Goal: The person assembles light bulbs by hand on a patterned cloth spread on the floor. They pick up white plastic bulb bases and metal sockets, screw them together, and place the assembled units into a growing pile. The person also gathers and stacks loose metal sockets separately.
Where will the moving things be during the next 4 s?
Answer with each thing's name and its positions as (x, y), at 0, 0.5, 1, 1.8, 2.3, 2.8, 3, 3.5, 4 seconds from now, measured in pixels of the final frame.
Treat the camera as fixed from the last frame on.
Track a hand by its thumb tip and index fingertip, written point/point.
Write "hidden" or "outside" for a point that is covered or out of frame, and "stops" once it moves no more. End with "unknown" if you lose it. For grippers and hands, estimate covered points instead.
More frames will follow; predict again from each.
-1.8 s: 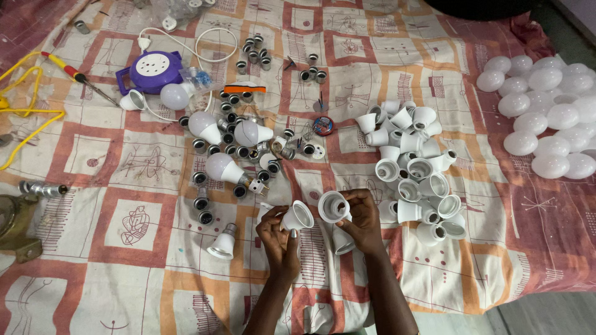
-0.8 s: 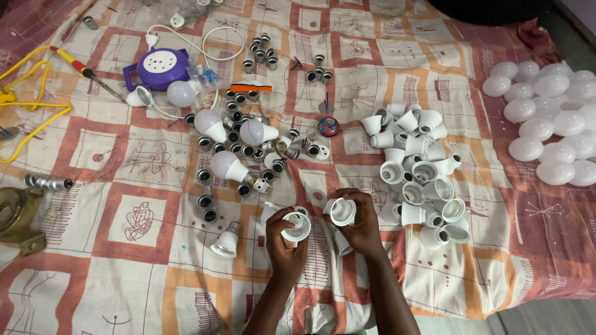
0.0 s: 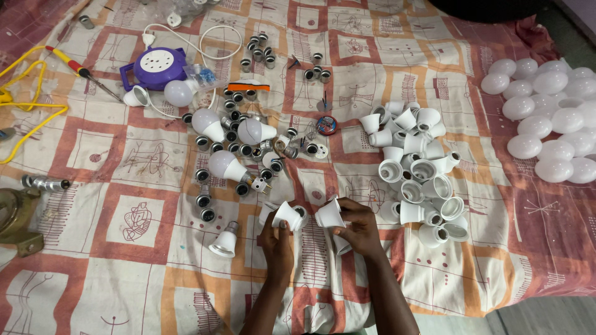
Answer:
white plastic bulb housing: (287, 218) (296, 215) (298, 217) (299, 218) (304, 219) (341, 209) (373, 182) (461, 122) (458, 138)
white plastic bulb housing: (330, 215) (324, 214) (324, 214) (326, 214) (342, 203) (470, 220) (496, 193) (467, 174) (462, 178)
left hand: (284, 221)/(287, 210) (296, 223)/(291, 204) (299, 225)/(297, 209) (303, 225)/(303, 216) (309, 228)/(303, 213) (347, 222)/(328, 199) (375, 196)/(355, 164) (443, 154)/(458, 129) (445, 143)/(455, 133)
right hand: (332, 234)/(329, 221) (322, 236)/(321, 221) (322, 235)/(321, 219) (322, 233)/(321, 220) (344, 214)/(347, 208) (451, 226)/(490, 222) (482, 195)/(505, 186) (480, 181)/(482, 172) (469, 187)/(475, 183)

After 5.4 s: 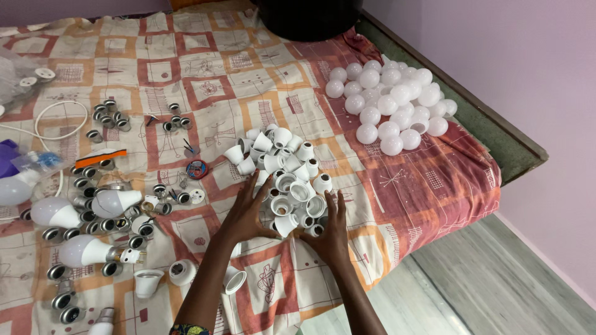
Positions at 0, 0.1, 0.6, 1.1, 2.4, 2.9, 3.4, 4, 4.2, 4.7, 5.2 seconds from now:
white bulb housing with round plate: (182, 273) (182, 273) (182, 273) (182, 273) (190, 274) (192, 270) (185, 275) (208, 284) (216, 292) stops
white plastic bulb housing: (220, 246) (220, 246) (220, 246) (220, 246) (221, 258) (224, 259) (228, 259) (217, 256) stops
left hand: (279, 238)/(270, 175) (282, 231)/(269, 171) (307, 212)/(281, 166) (295, 227)/(276, 171) (203, 285)/(190, 266) (197, 285)/(186, 281) (191, 289)/(178, 287) (213, 295)/(199, 289) (220, 300)/(199, 292) (220, 304)/(206, 293) (220, 304)/(205, 297)
right hand: (297, 235)/(326, 191) (300, 225)/(323, 187) (311, 207)/(320, 173) (307, 221)/(323, 190) (215, 274)/(213, 250) (222, 276)/(222, 256) (227, 277)/(229, 254) (216, 301)/(209, 273) (219, 297)/(208, 274) (215, 305)/(208, 272) (216, 303)/(210, 271)

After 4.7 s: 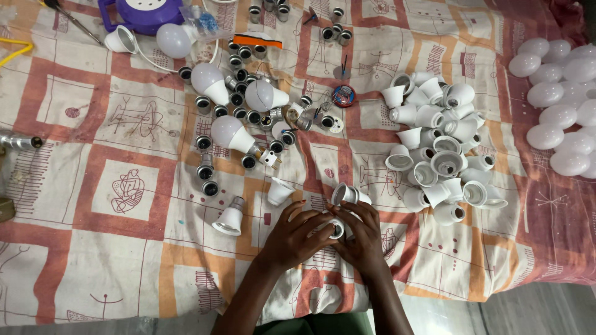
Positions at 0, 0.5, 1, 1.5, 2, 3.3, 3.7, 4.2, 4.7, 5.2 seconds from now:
white bulb housing with round plate: (334, 229) (334, 228) (339, 229) (330, 233) (298, 205) (350, 169) (360, 160) (356, 157) (352, 150) (354, 150)
white plastic bulb housing: (341, 195) (341, 195) (341, 195) (341, 195) (341, 195) (388, 191) (361, 203) (399, 218) (445, 220) (486, 159)
white plastic bulb housing: (361, 198) (361, 198) (361, 198) (361, 198) (361, 198) (385, 207) (374, 209) (366, 214) stops
white plastic bulb housing: (351, 195) (351, 195) (351, 195) (351, 195) (351, 195) (415, 212) (413, 213) (401, 202) stops
left hand: (332, 241)/(331, 228) (334, 241)/(327, 230) (326, 239)/(331, 221) (320, 244)/(326, 217) (300, 218)/(289, 190) (355, 167)/(346, 151) (366, 158)/(357, 143) (357, 156)/(354, 144) stops
right hand: (325, 239)/(335, 208) (326, 238)/(339, 209) (332, 240)/(364, 224) (328, 248)/(335, 236) (355, 234)/(371, 222) (386, 203)/(405, 188) (359, 215)/(378, 191) (411, 210)/(405, 204) (463, 223)/(452, 204) (496, 154)/(491, 145)

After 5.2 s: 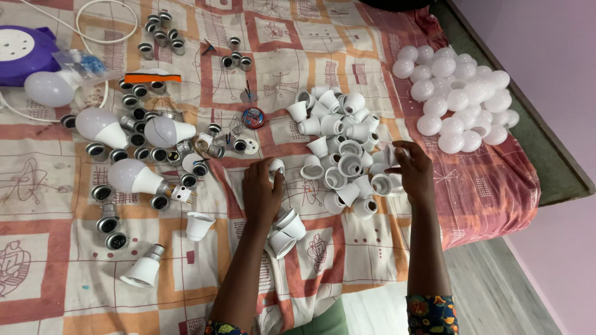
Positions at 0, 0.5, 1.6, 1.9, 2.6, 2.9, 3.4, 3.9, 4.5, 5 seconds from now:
white plastic bulb housing: (280, 244) (280, 244) (280, 244) (280, 244) (282, 245) (329, 231) (381, 143) hidden hidden hidden
white plastic bulb housing: (295, 229) (295, 229) (301, 215) (342, 202) hidden hidden hidden hidden hidden hidden
white plastic bulb housing: (288, 221) (288, 221) (288, 221) (288, 221) (288, 221) (288, 221) (288, 221) (288, 221) (401, 162) (388, 146)
left hand: (281, 174)/(272, 158) (281, 173)/(272, 158) (268, 165)/(268, 165) (269, 165)/(269, 165) (258, 165)/(268, 170) (257, 164)/(269, 168) (256, 164)/(269, 170) (245, 165)/(262, 169) (284, 174)/(270, 156) (282, 174)/(273, 160)
right hand: (398, 150)/(394, 143) (369, 192)/(370, 181) (292, 230)/(297, 204) (333, 212)/(342, 190) (276, 265)/(285, 231) (331, 240)/(338, 218) (373, 143)/(385, 127) (289, 210)/(291, 188) (399, 165)/(419, 146) (382, 140)/(388, 129)

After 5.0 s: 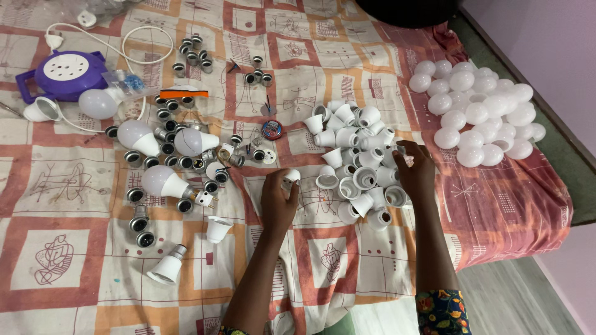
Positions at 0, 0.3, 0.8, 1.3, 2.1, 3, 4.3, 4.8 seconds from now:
white bulb housing with round plate: (292, 178) (289, 183) (303, 191) (350, 149) (345, 168) hidden hidden hidden
left hand: (296, 184)/(288, 170) (279, 175)/(284, 170) (293, 182)/(308, 182) (287, 180)/(296, 175) (269, 209)/(283, 202) (127, 276)/(117, 263) (128, 298)/(121, 286) (132, 292)/(122, 279)
right hand: (394, 152)/(400, 142) (373, 185)/(376, 177) (313, 206)/(319, 187) (349, 157)/(354, 140) (330, 244)/(333, 235) (328, 238)/(327, 237) (332, 248)/(332, 245) (216, 243)/(225, 221)

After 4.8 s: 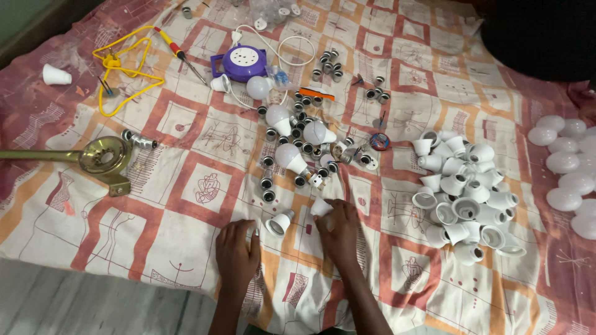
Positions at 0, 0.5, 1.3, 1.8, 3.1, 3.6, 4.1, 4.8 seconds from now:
white plastic bulb housing: (320, 207) (323, 215) (320, 220) (319, 217) hidden hidden (323, 261) (314, 255)
white bulb housing with metal cap: (279, 223) (281, 225) (273, 230) (273, 230) (377, 314) outside (352, 282) (349, 279)
left hand: (256, 233)/(252, 222) (293, 238)/(277, 213) (285, 235)/(269, 217) (283, 237)/(268, 220) (375, 327)/(375, 296) outside/(376, 326) (314, 266)/(311, 244) (301, 260)/(307, 241)
right hand: (318, 219)/(329, 203) (314, 225)/(321, 218) (307, 228)/(314, 222) (309, 229)/(315, 223) (366, 300)/(353, 295) (385, 313)/(366, 309) (362, 280)/(342, 268) (353, 278)/(340, 264)

